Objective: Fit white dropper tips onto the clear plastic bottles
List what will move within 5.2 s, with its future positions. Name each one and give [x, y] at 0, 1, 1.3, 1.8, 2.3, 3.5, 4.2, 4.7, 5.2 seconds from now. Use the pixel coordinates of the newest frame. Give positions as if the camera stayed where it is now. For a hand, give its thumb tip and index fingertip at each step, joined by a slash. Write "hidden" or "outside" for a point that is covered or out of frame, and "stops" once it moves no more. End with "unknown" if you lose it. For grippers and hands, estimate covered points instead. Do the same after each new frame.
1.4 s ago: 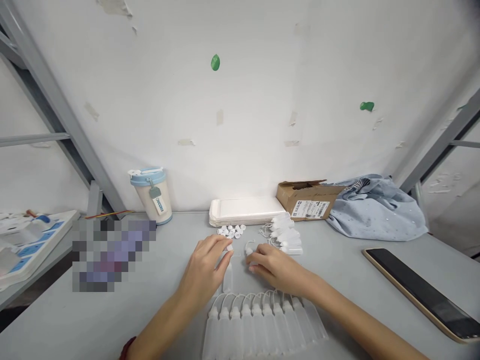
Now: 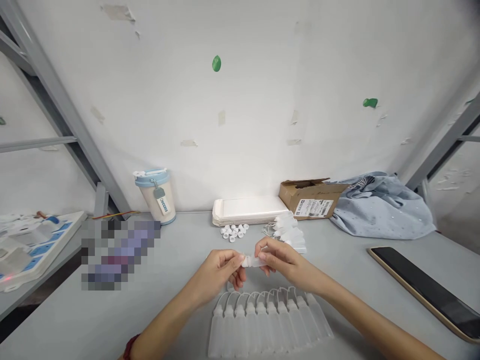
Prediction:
clear plastic bottle: [256, 262] [255, 258] [256, 261] [257, 258] [259, 263] [260, 265] [287, 223] [286, 225] hidden
white dropper tip: [245, 261] [243, 259] [246, 263] [247, 259] [250, 265] [251, 265] [279, 221] [279, 222] hidden
left hand: [248, 252]/[247, 273] [246, 252]/[248, 275] [251, 266]/[254, 268] [251, 262]/[254, 271] [251, 271]/[254, 279] [249, 271]/[254, 276] [221, 242]/[231, 236] [225, 241]/[233, 238] [224, 239]/[232, 238]
right hand: [260, 254]/[259, 262] [260, 260]/[257, 259] [261, 251]/[258, 258] [262, 250]/[258, 256] [261, 250]/[262, 263] [257, 255]/[265, 277] [293, 224]/[286, 225] [296, 229]/[287, 225] [270, 250]/[261, 244]

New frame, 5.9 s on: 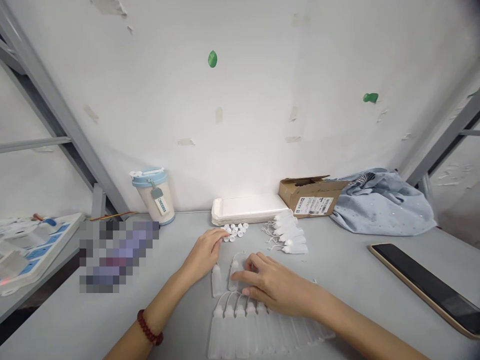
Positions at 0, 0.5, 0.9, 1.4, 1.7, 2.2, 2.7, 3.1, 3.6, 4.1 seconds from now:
clear plastic bottle: [234, 276] [240, 281] [239, 282] [252, 260] [252, 254] [248, 267] [252, 259] [260, 260] [261, 262] [263, 258]
white dropper tip: hidden [225, 241] [226, 244] [232, 246] [239, 253] [241, 252] [244, 257] [250, 257] [251, 260] [252, 260]
left hand: [221, 238]/[232, 236] [223, 243]/[233, 238] [226, 245]/[234, 240] [233, 250]/[235, 244] [240, 254]/[242, 250] [241, 253]/[246, 245] [247, 256]/[249, 261] [251, 259]/[252, 258] [252, 257]/[251, 274] [254, 260]/[251, 272]
right hand: [246, 290]/[233, 281] [252, 284]/[242, 278] [250, 285]/[237, 278] [255, 272]/[250, 275] [260, 264]/[253, 266] [259, 280]/[257, 284] [257, 257]/[261, 263] [261, 247]/[268, 256] [260, 249]/[267, 258] [259, 255]/[261, 259]

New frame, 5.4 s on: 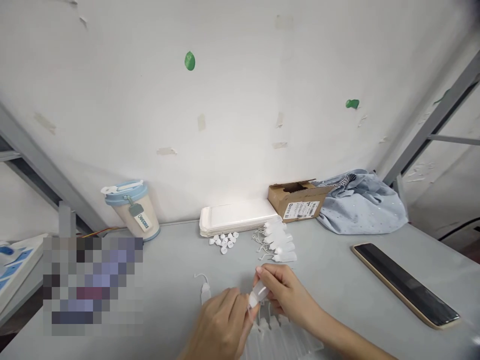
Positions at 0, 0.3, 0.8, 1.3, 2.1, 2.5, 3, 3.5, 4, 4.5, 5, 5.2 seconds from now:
clear plastic bottle: [259, 292] [275, 237] [281, 245] [286, 251] [284, 255] stops
clear plastic bottle: [205, 294] [205, 294] [205, 294] [205, 294] [205, 294] [207, 304] [223, 273] [251, 264] [244, 276] stops
white dropper tip: [253, 300] [266, 236] [272, 246] [276, 254] [275, 255] [276, 259] [276, 259] hidden hidden hidden hidden hidden
white dropper tip: hidden hidden hidden hidden [216, 258] [203, 248] [205, 251] [229, 274] [234, 275] [233, 282] stops
left hand: [248, 302]/[248, 315] [224, 266]/[231, 260] [223, 263]/[232, 256] [220, 263]/[229, 260] [217, 260]/[221, 256] [203, 248]/[202, 249] [207, 247]/[206, 253] [232, 272]/[229, 276] [237, 276]/[231, 276] [239, 286]/[231, 268] [239, 282]/[239, 293] [240, 288]/[241, 289]
right hand: [255, 264]/[259, 289] [279, 238]/[274, 235] [289, 248]/[283, 244] [292, 252]/[286, 247] [274, 255]/[271, 252] [226, 297]/[201, 300] [234, 274]/[216, 279] [254, 273]/[242, 268] [259, 280]/[243, 288] [265, 288]/[244, 299] [268, 292]/[247, 295] [262, 284]/[251, 291]

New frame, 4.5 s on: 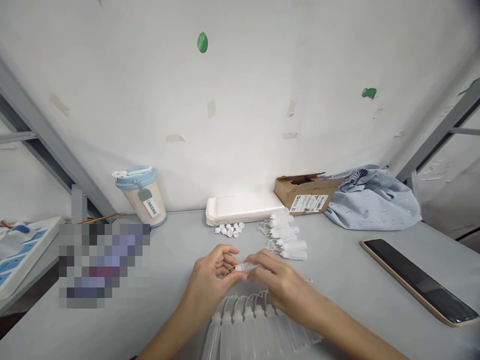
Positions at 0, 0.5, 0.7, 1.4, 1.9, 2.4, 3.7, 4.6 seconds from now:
clear plastic bottle: [251, 267] [252, 264] [253, 265] [257, 274] [257, 273] [265, 263] [285, 223] [284, 224]
white dropper tip: [239, 267] [242, 264] [244, 266] [247, 273] [247, 272] [252, 262] [275, 219] [275, 220]
left hand: [245, 271]/[238, 254] [247, 267]/[246, 278] [247, 272]/[248, 274] [251, 276]/[251, 292] [248, 269]/[245, 290] [239, 268]/[246, 262] [215, 246]/[221, 247] [217, 246]/[221, 243]
right hand: [272, 275]/[250, 284] [275, 278]/[254, 280] [269, 271]/[259, 276] [259, 261]/[263, 268] [256, 278]/[254, 273] [261, 264]/[259, 263] [287, 224]/[280, 222] [289, 223]/[281, 223]

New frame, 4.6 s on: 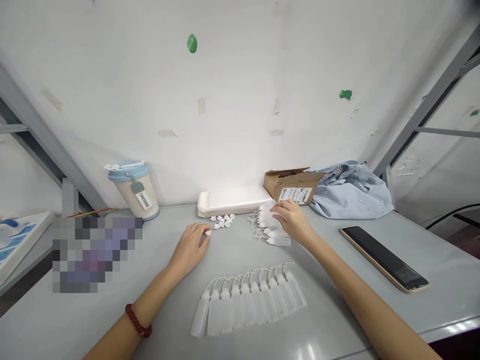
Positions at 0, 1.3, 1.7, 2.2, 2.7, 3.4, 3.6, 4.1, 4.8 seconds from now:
clear plastic bottle: [297, 290] [304, 287] [269, 255] [240, 260] [241, 264] [246, 255] [246, 255] [246, 256] [248, 259]
white dropper tip: [208, 233] [220, 245] [221, 239] [233, 248] [238, 252] [236, 251] [235, 252] [237, 253] [237, 257]
left hand: [208, 236]/[212, 233] [223, 246]/[220, 247] [224, 241]/[224, 236] [237, 248]/[235, 246] [239, 252]/[240, 250] [236, 254]/[232, 255] [236, 254]/[236, 251] [239, 250]/[240, 262] [240, 250]/[236, 273]
right hand: [275, 213]/[268, 213] [300, 286]/[316, 287] [269, 257]/[284, 263] [242, 262]/[246, 265] [246, 270]/[250, 270] [244, 242]/[253, 262] [244, 244]/[253, 266] [245, 245]/[251, 268] [243, 247]/[251, 270]

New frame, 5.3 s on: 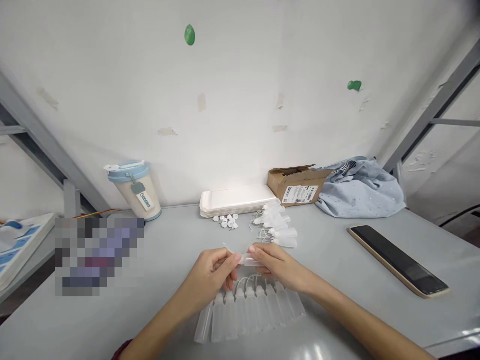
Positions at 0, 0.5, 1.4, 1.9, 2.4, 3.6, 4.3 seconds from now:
clear plastic bottle: [251, 260] [249, 257] [250, 258] [249, 257] [251, 260] [288, 224] hidden
white dropper tip: [240, 259] [240, 256] [241, 260] [241, 256] [244, 263] [277, 224] hidden
white dropper tip: hidden hidden hidden hidden hidden [237, 232] [228, 253]
left hand: [243, 252]/[239, 275] [245, 258]/[244, 267] [246, 261]/[243, 277] [243, 249]/[236, 276] [248, 262]/[240, 283] [237, 233]/[239, 232] [226, 255]/[229, 254]
right hand: [249, 248]/[256, 268] [250, 247]/[259, 267] [250, 246]/[264, 265] [249, 254]/[247, 260] [250, 247]/[267, 263] [284, 227]/[284, 223] [300, 292]/[321, 303]

